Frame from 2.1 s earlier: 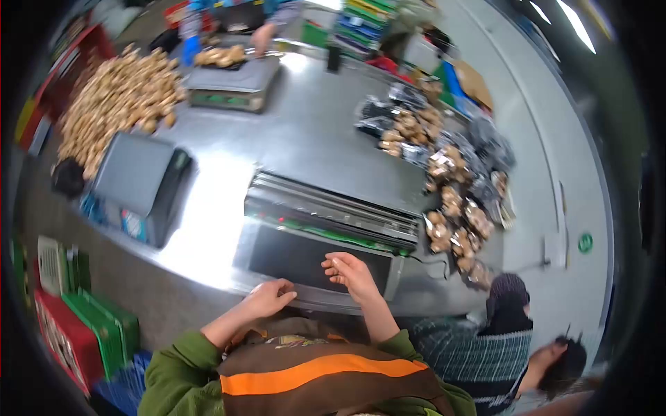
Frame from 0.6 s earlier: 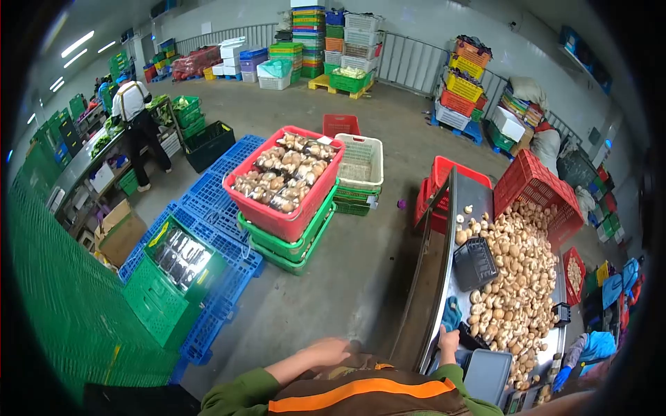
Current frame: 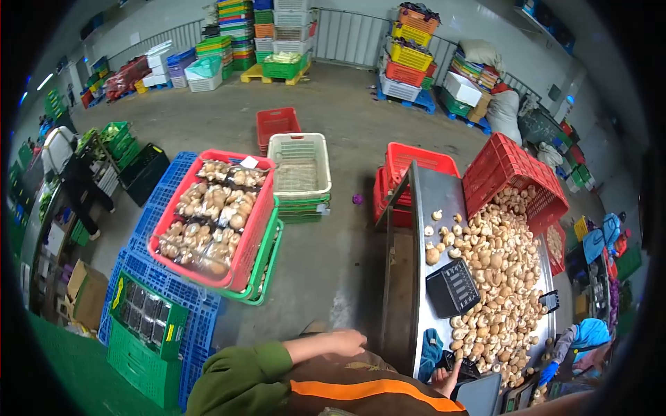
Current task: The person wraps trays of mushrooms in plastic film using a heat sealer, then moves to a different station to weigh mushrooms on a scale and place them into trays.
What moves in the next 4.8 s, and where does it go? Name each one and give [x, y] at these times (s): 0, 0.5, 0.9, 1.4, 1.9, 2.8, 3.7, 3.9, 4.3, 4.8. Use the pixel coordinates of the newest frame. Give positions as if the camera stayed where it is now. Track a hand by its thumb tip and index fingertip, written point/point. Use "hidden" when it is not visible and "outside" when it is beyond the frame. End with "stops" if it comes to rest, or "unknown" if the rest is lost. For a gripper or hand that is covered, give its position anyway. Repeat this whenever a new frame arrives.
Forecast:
black plastic tray: [461, 367] [462, 359] [458, 358] [464, 339] [462, 358] [469, 337] [474, 336] [487, 339] [483, 389] [472, 400]
small brown mushroom: hidden hidden [436, 351] [462, 334] [457, 342] hidden hidden hidden hidden hidden
left hand: [363, 351]/[361, 344] [376, 307]/[376, 302] [417, 324]/[418, 320] [454, 333]/[450, 337] [451, 329]/[441, 330] [480, 303]/[465, 315] [495, 320]/[491, 321] [511, 314]/[507, 320] [500, 371]/[504, 373] [501, 369]/[501, 371]
right hand: [460, 362]/[450, 364] [448, 364]/[442, 367] [440, 370]/[433, 377] [450, 352]/[441, 357] [471, 369]/[471, 378] [476, 353]/[478, 358] [474, 355]/[477, 355] [485, 361]/[488, 359] [477, 408]/[478, 409] outside

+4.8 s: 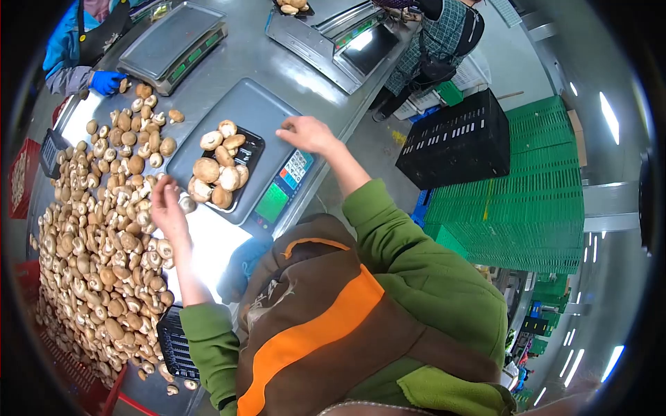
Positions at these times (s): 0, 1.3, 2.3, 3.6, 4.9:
black plastic tray: [226, 167] [226, 167] [226, 167] [239, 169] [240, 167]
left hand: [168, 186]/[166, 177] [217, 175]/[207, 149] [168, 222]/[136, 231] [245, 202]/[200, 175] [243, 199]/[196, 175]
right hand: [279, 135]/[287, 129] [311, 126]/[310, 119] [240, 115]/[240, 107] [256, 157]/[252, 134] [268, 152]/[261, 138]

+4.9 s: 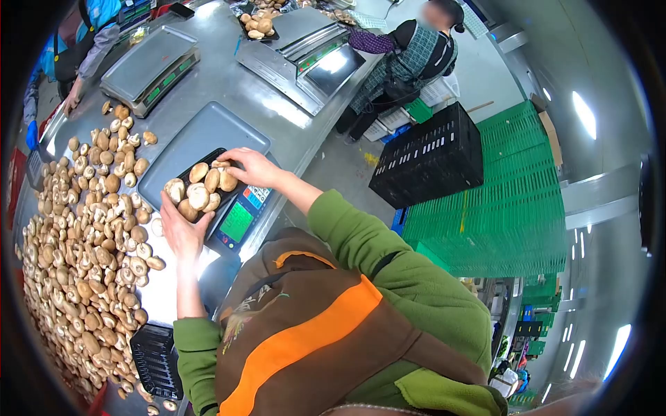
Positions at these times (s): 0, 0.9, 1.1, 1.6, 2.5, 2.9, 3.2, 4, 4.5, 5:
black plastic tray: [205, 186] [292, 130] [302, 131] [292, 135] stops
black plastic tray: hidden hidden hidden hidden [152, 370] [152, 376] [152, 374] [190, 281] [127, 253] [129, 257]
left hand: [206, 215]/[162, 191] [297, 148]/[266, 126] [308, 144]/[282, 126] [304, 145]/[278, 141] [148, 394]/[139, 389] [149, 399]/[143, 395] [151, 399]/[146, 394] [124, 310]/[129, 301] [96, 263]/[99, 264] [107, 271]/[102, 270]
right hand: [229, 170]/[222, 157] [306, 107]/[308, 104] [310, 112]/[312, 111] [297, 117]/[300, 116] [210, 291]/[203, 282] [157, 357]/[155, 342] [151, 350]/[154, 338] [192, 259]/[195, 248] [132, 228]/[134, 228] [139, 232]/[136, 229]

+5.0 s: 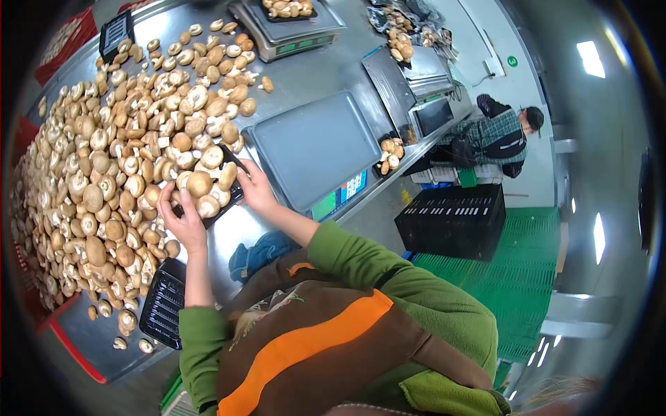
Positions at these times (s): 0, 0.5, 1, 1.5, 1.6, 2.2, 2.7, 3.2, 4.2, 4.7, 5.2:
black plastic tray: [208, 187] [295, 150] [312, 151] [312, 151] [312, 151] [314, 145] [377, 109] [372, 124] stops
black plastic tray: hidden hidden hidden hidden hidden hidden hidden hidden [172, 311] [169, 319] [209, 255]
left hand: [184, 190]/[173, 185] [298, 174]/[278, 148] [231, 174]/[216, 164] [221, 183]/[203, 176] [234, 178]/[216, 167] [316, 175]/[297, 136] [380, 124]/[367, 95] [379, 122]/[365, 119] [241, 278]/[228, 270] [226, 292]/[218, 281] [239, 350]/[233, 328]
right hand: [238, 169]/[233, 165] [327, 146]/[321, 141] [379, 160]/[377, 157] [381, 174]/[379, 170] [381, 178]/[378, 175] [340, 145]/[343, 136] [397, 114]/[391, 108] [384, 119]/[381, 116] [218, 272]/[213, 263] [189, 291]/[195, 279] [238, 235]/[244, 233]

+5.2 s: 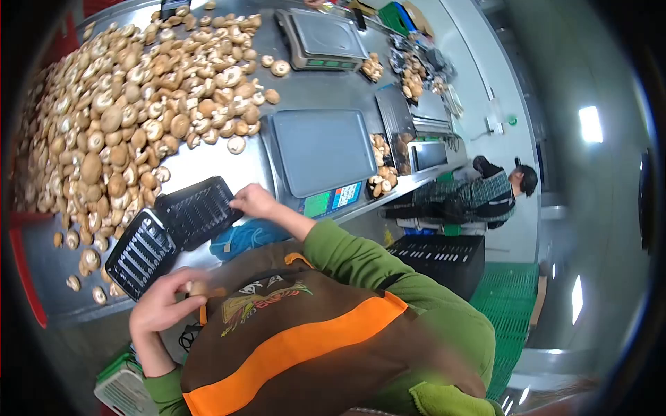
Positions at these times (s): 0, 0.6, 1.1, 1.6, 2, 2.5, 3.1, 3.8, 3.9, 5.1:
black plastic tray: [200, 211] [222, 195] [228, 177] [205, 139] [201, 122] [222, 122] [326, 140] [335, 146] stops
black plastic tray: [177, 215] [194, 172] [215, 222] [215, 209] stops
handful of brown mushrooms: hidden hidden hidden hidden hidden [192, 125] [301, 128] [260, 117] [229, 127] hidden
left hand: [204, 301]/[206, 276] [180, 143]/[179, 137] [199, 194]/[201, 193] [160, 112]/[170, 120] [187, 114]/[176, 114] [194, 126]/[179, 113] [313, 129]/[299, 118] [264, 108]/[261, 106] [231, 117]/[230, 118] [236, 123]/[206, 116]
right hand: [231, 205]/[238, 206] [247, 183]/[253, 187] [257, 177]/[254, 177] [239, 123]/[240, 122] [229, 114]/[229, 111] [256, 119]/[257, 111] [342, 144]/[341, 139] [379, 159]/[377, 157] [380, 157]/[378, 154] [360, 149]/[365, 130]

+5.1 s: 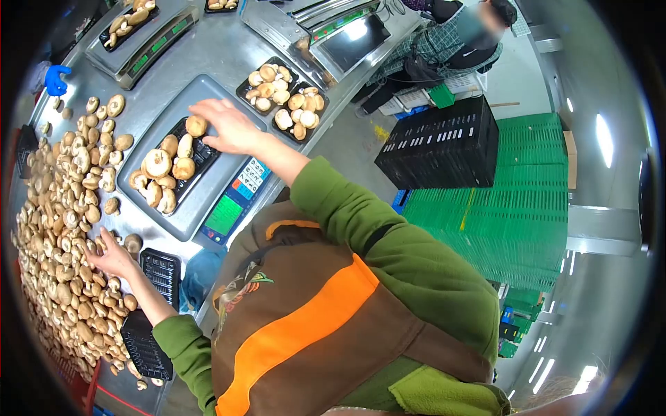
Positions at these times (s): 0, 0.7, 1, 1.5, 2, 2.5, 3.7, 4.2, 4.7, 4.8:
black plastic tray: [175, 164] [175, 164] [175, 164] [175, 164] [175, 164] [166, 172] [190, 117] [231, 37] [241, 47] [238, 46]
large mushroom with white underside: [157, 162] [157, 162] [154, 164] [202, 135] [195, 150] [195, 151] [213, 115] [249, 44] hidden hidden
round brown mushroom: hidden hidden hidden [151, 166] [154, 169] [158, 168] [173, 118] [223, 39] hidden hidden
left hand: [102, 228]/[87, 244] [106, 253]/[98, 256] [115, 229]/[103, 230] [154, 189]/[136, 187] [146, 170]/[145, 166] [172, 205]/[150, 198] [171, 158]/[145, 136] [214, 56]/[200, 47] [234, 60]/[241, 65] [237, 52]/[241, 60]
right hand: [207, 138]/[195, 112] [158, 142]/[157, 120] [151, 168]/[146, 138] [208, 133]/[214, 123] [200, 170]/[200, 163] [219, 141]/[222, 137] [210, 97]/[216, 87] [250, 31]/[250, 28] [250, 42]/[257, 44] [259, 41]/[266, 39]

